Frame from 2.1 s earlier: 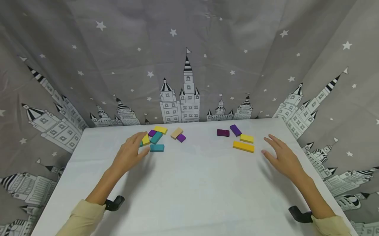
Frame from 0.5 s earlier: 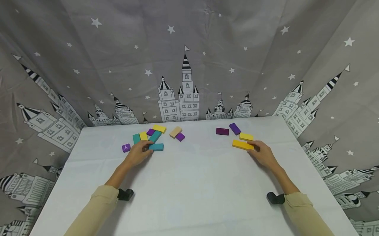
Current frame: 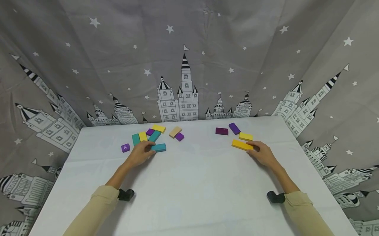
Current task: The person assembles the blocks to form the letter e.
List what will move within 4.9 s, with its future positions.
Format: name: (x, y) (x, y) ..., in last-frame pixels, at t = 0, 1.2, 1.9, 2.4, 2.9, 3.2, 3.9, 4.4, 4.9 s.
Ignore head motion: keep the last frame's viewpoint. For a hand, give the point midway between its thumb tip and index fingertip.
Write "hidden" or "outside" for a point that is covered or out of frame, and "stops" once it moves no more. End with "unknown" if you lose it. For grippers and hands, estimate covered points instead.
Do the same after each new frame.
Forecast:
light blue block: (159, 148) (188, 156) (190, 160) stops
long golden yellow block: (242, 146) (242, 147) (243, 146) (237, 149) (225, 153) (217, 156) (208, 158) stops
left hand: (148, 147) (177, 155) (179, 159) stops
right hand: (240, 146) (239, 147) (240, 147) (235, 149) (222, 153) (215, 155) (205, 157) stops

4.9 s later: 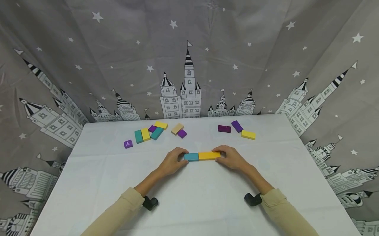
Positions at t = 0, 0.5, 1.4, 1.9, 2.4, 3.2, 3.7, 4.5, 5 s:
short yellow block: (249, 135) (249, 135) (249, 135) (249, 135) (249, 135) (248, 134) (247, 137) (228, 140) (219, 144)
left hand: (181, 157) (182, 157) (187, 165) unknown
right hand: (206, 155) (207, 155) (207, 155) (207, 154) (226, 143) (245, 135) (243, 138) (224, 141) (214, 146)

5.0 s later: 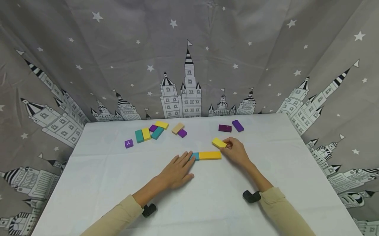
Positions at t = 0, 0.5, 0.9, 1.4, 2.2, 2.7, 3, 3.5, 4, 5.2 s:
dark maroon block: (225, 128) (225, 128) (225, 128) (225, 128) (225, 128) (225, 128) (224, 130) (221, 132) (211, 132) (206, 137)
right hand: (215, 145) (213, 146) (213, 146) (213, 146) (220, 135) (221, 128) (221, 129) (216, 133) (207, 133) (201, 137)

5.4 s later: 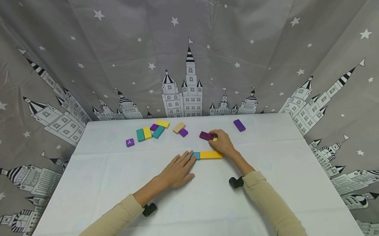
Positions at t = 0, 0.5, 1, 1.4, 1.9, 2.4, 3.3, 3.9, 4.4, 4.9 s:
purple rectangular block: (239, 125) (239, 125) (239, 125) (239, 125) (239, 125) (239, 125) (240, 125) (237, 125) (222, 125) (208, 130)
right hand: (202, 137) (202, 137) (202, 137) (202, 138) (208, 131) (232, 125) (235, 128) (232, 126) (219, 127) (204, 130)

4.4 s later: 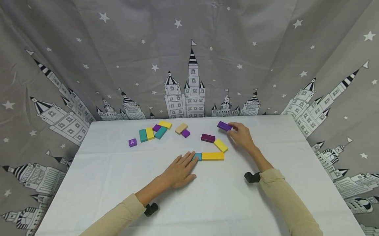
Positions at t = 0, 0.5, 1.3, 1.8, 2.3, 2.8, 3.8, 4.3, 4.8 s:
purple rectangular block: (224, 127) (210, 131) (197, 135) (195, 136) stops
right hand: (222, 128) (206, 131) (193, 134) (191, 134) (190, 135) (190, 135) (191, 135) (201, 132) (210, 137)

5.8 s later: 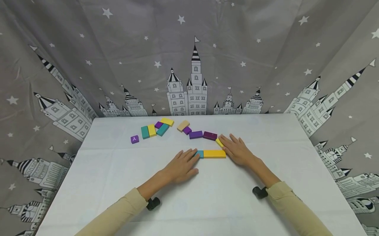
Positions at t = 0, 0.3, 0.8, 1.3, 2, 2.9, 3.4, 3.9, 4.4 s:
tan wooden block: (183, 125) (183, 125) (183, 125) (184, 125) (179, 133) (183, 139) stops
left hand: (192, 161) (193, 160) (178, 134) (173, 126) (169, 134) (172, 139) stops

